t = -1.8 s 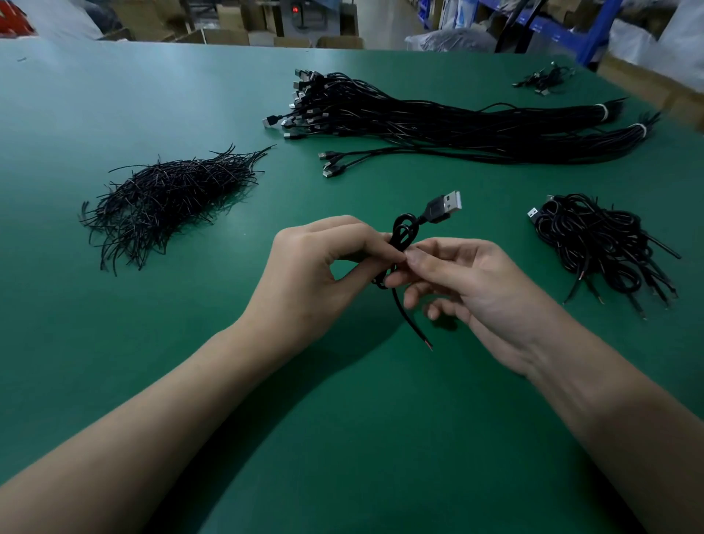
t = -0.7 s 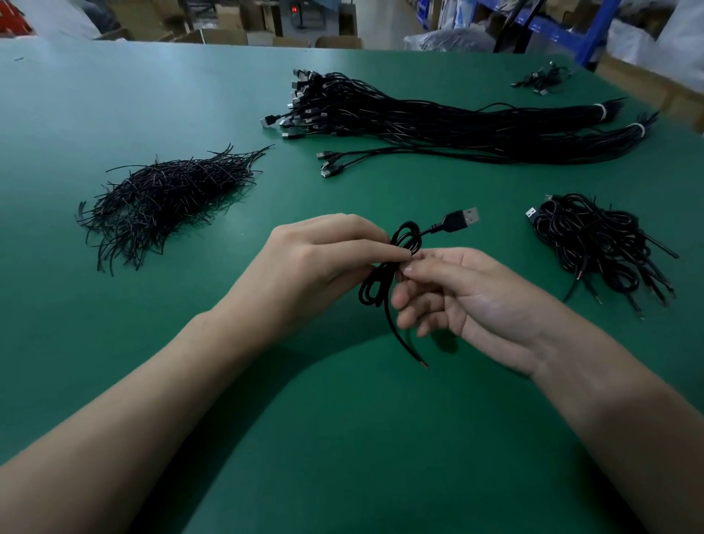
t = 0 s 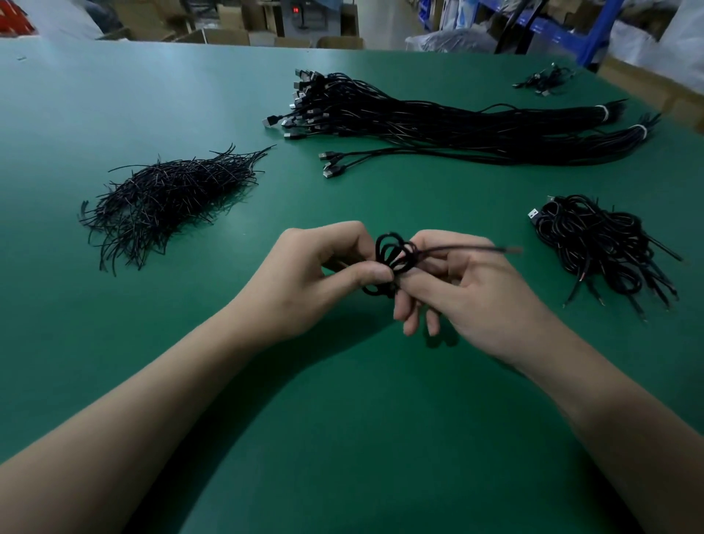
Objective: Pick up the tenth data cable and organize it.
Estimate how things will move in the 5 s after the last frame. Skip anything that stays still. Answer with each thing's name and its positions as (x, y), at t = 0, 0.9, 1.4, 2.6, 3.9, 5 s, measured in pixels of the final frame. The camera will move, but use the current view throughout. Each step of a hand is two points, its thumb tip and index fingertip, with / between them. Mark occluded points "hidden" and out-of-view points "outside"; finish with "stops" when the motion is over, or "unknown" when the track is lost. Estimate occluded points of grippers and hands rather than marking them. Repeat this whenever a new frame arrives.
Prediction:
black USB data cable: (393, 259) (396, 250) (397, 253) (389, 243) (384, 260) (370, 282)
left hand: (390, 270)/(369, 276) (381, 259)/(399, 228) (388, 249)/(390, 234) (399, 253)/(377, 265) (387, 235)/(394, 264) (387, 271)/(386, 277)
right hand: (394, 270)/(395, 282) (406, 254)/(396, 267) (405, 244)/(409, 272) (401, 248)/(408, 277) (403, 249)/(410, 270) (393, 270)/(403, 279)

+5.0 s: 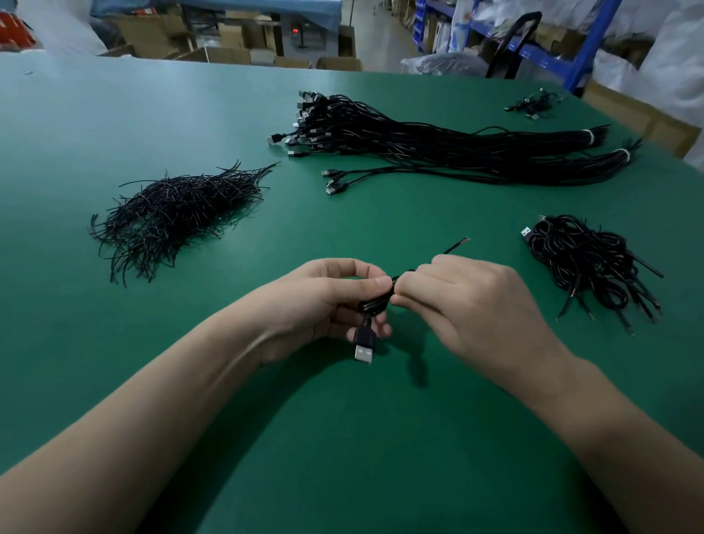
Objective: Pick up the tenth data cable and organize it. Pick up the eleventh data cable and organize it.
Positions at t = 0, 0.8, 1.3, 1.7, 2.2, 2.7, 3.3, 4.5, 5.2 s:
black USB data cable: (382, 297) (572, 211) (555, 228) (535, 233) (577, 238) stops
black USB data cable: (381, 171) (381, 171) (381, 171) (382, 167) (370, 144) (374, 152) (397, 197) (420, 234) (455, 234)
left hand: (393, 286)/(391, 291) (370, 224)/(367, 232) (342, 180)/(328, 169) (342, 181)/(334, 176) (305, 131)/(300, 140) (343, 206)/(345, 212) (342, 214)/(358, 178) (391, 181)/(378, 207) (418, 270)/(434, 275)
right hand: (398, 285)/(407, 293) (573, 213)/(593, 233) (548, 228)/(605, 230) (526, 246)/(537, 219) (434, 230)/(446, 189) (388, 151)/(345, 165) (381, 218)/(364, 227) (424, 195)/(389, 283) (447, 153)/(419, 184)

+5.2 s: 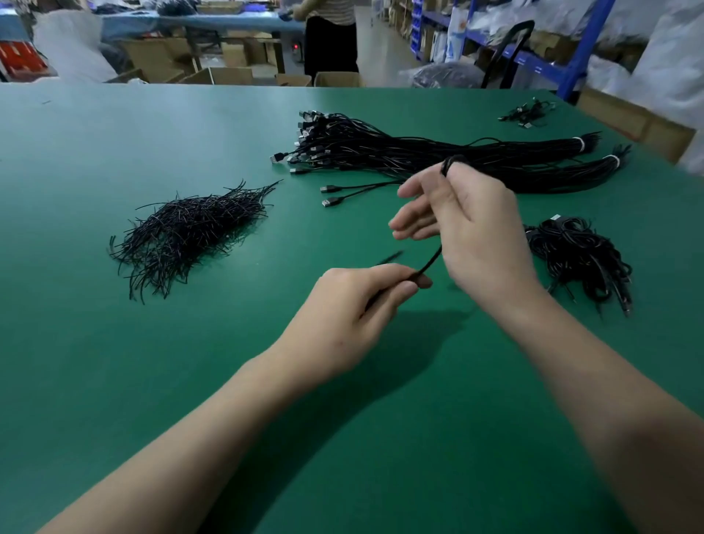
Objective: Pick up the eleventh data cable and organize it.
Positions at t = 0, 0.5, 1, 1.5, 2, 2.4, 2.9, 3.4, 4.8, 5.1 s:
black USB data cable: (440, 249) (408, 304) (404, 234) (392, 252) (386, 295) (389, 301) (379, 302) (396, 313) (394, 321) (402, 323)
left hand: (409, 281)/(424, 285) (383, 260)/(364, 258) (386, 262)/(383, 300) (373, 271)/(364, 273) (384, 288)/(393, 277) (389, 298)/(380, 292) (390, 307)/(382, 300) (388, 303)/(385, 296) (391, 317)/(369, 324) (393, 316)/(370, 318)
right hand: (431, 175)/(408, 203) (385, 277)/(375, 320) (394, 188)/(366, 211) (381, 269)/(395, 297) (384, 306)/(396, 338) (385, 309)/(394, 341) (384, 304)/(396, 334) (395, 291)/(385, 326) (373, 329)/(402, 334) (399, 340)/(420, 354)

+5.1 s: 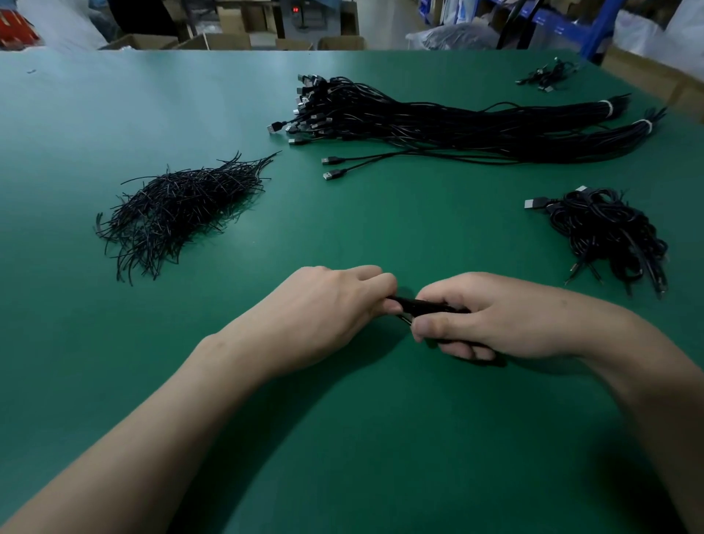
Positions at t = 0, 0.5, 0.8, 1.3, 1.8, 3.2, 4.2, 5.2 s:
black USB data cable: (410, 306) (396, 303) (405, 299) (383, 224) (403, 257) (413, 263) (404, 268) (403, 265)
black twist tie: hidden hidden hidden hidden hidden hidden (374, 244) (389, 275)
left hand: (401, 299)/(375, 300) (396, 300)/(374, 295) (402, 297)/(385, 312) (371, 230)/(365, 264) (401, 247)/(417, 285) (202, 222)/(212, 218) (358, 227)/(365, 223) (389, 275)/(404, 231)
right hand: (407, 325)/(430, 341) (393, 303)/(427, 309) (406, 297)/(422, 299) (425, 241)/(412, 226) (406, 240)/(388, 261) (406, 245)/(391, 270) (402, 249)/(381, 271) (402, 244)/(383, 264)

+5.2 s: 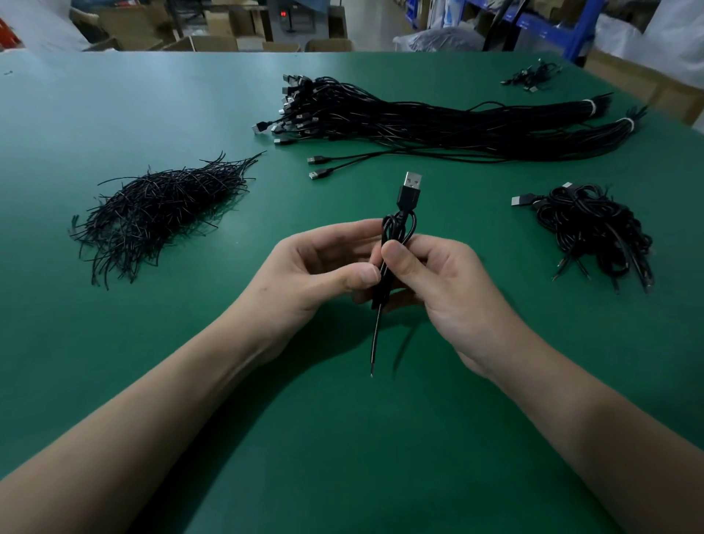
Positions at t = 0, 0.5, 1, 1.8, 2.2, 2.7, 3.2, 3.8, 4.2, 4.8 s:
black USB data cable: (388, 262) (371, 269) (375, 279) (359, 266) (349, 254) (354, 256) (357, 267) (360, 271) (362, 274) (367, 275)
black twist tie: (374, 273) (395, 246) (394, 263) (387, 259) (386, 252) (373, 249) (375, 259) (383, 259) (389, 263) (395, 267)
left hand: (374, 272)/(388, 228) (382, 274)/(382, 220) (383, 279)/(384, 245) (374, 266)/(367, 243) (379, 263)/(365, 233) (365, 253)/(361, 222) (374, 265)/(371, 238) (379, 270)/(368, 255) (376, 268)/(365, 261) (380, 274)/(372, 265)
right hand: (386, 241)/(367, 262) (364, 254)/(380, 236) (371, 256)/(379, 264) (364, 263)/(371, 303) (371, 264)/(370, 290) (378, 256)/(372, 244) (377, 261)/(372, 255) (382, 262)/(376, 263) (381, 260)/(372, 267) (383, 255)/(378, 262)

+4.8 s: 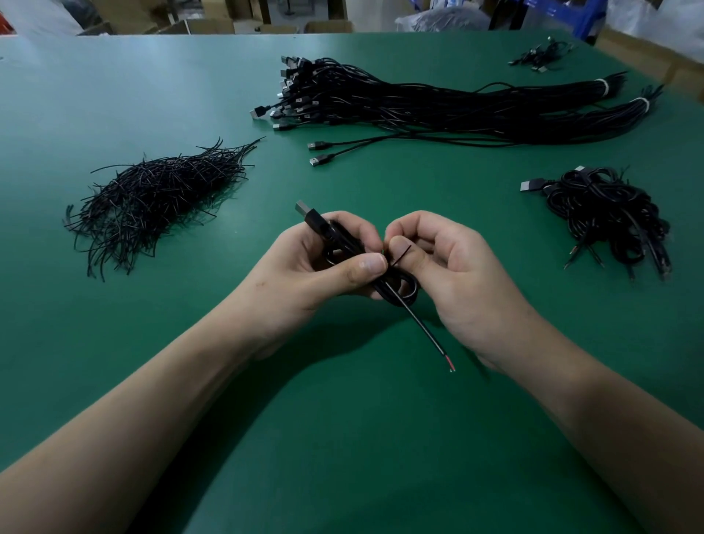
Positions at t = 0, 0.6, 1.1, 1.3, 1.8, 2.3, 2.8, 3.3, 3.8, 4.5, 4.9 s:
black USB data cable: (372, 264) (363, 259) (362, 263) (366, 263) (359, 264) (364, 247) (376, 241) (378, 248) (382, 268) stops
black twist tie: (400, 255) (390, 245) (388, 254) (387, 253) (372, 258) (362, 235) (382, 227) (386, 234) (391, 249) (397, 249) (390, 250)
left hand: (386, 263)/(377, 253) (387, 263)/(381, 246) (386, 267)/(377, 262) (391, 267)/(384, 247) (384, 271)/(381, 246) (382, 248)/(370, 236) (371, 255)/(364, 231) (382, 252)/(382, 241) (379, 264)/(380, 263) (385, 264)/(383, 265) (380, 264)/(375, 265)
right hand: (388, 243)/(383, 250) (388, 247)/(390, 256) (387, 250)/(388, 268) (391, 246)/(392, 263) (382, 255)/(380, 275) (372, 271)/(372, 250) (390, 254)/(384, 241) (384, 258)/(383, 248) (391, 254)/(391, 263) (395, 247)/(398, 253) (395, 244)/(399, 251)

